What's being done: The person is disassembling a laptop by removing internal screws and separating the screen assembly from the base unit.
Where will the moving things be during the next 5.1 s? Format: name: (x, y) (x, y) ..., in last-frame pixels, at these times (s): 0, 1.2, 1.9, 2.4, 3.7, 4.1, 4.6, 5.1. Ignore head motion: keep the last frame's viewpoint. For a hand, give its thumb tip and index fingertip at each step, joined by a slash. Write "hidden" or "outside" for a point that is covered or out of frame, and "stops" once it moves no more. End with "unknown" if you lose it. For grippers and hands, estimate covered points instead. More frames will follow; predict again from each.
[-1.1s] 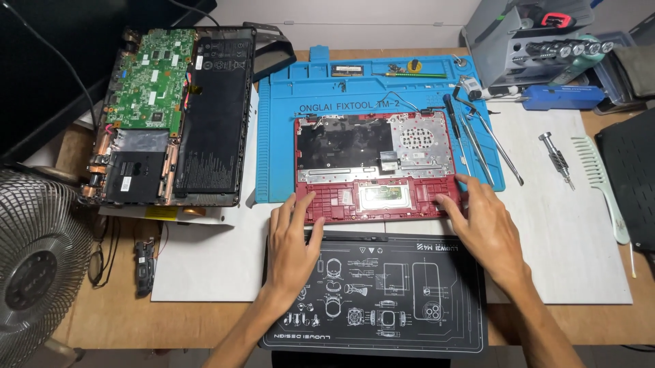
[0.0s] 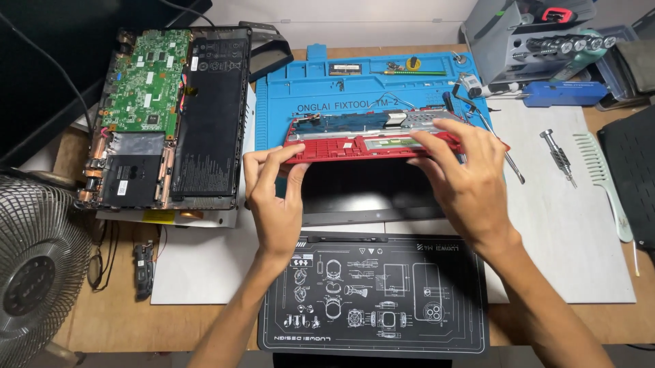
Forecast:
red laptop keyboard palmrest: (374, 134) (379, 167) (365, 206) (368, 212) (350, 205) (335, 201) (366, 208) (370, 215)
gray Acer laptop screen assembly: (370, 184) (370, 184) (370, 184) (370, 184) (393, 148) (401, 144) (476, 118) (547, 78)
left hand: (301, 162)/(301, 147) (379, 244)/(379, 202) (340, 235)/(342, 230) (336, 249)/(342, 229) (314, 247)/(320, 238) (304, 244)/(315, 233) (326, 250)/(348, 255) (330, 250)/(344, 240)
right hand: (413, 157)/(417, 136) (413, 206)/(383, 192) (401, 206)/(394, 190) (433, 153)/(432, 141) (457, 152)/(450, 149) (459, 149)/(450, 148) (564, 128)/(550, 111) (637, 122)/(632, 88)

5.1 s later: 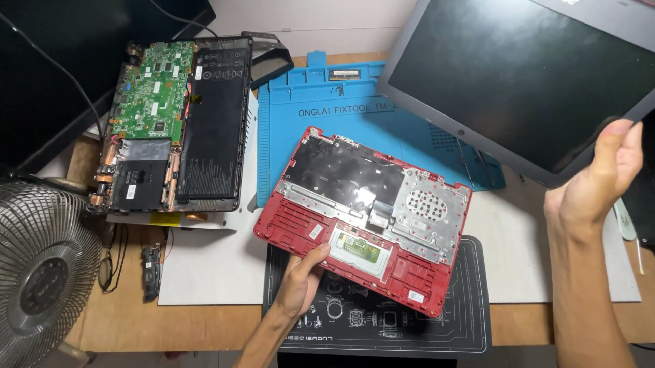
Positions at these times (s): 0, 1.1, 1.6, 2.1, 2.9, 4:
red laptop keyboard palmrest: (368, 215) (318, 164) stops
gray Acer laptop screen assembly: (527, 77) (430, 128) (382, 160) (316, 164) (250, 233) (147, 134)
left hand: (330, 249)/(344, 240) (348, 196)/(353, 195) (330, 211)/(344, 200) (331, 221)/(322, 259) (230, 207)/(246, 191) (108, 116)/(111, 131)
right hand: (623, 117)/(619, 85) (545, 137)/(527, 133) (501, 137)/(482, 137) (458, 178)/(446, 147) (404, 184)/(428, 204) (219, 122)/(244, 135)

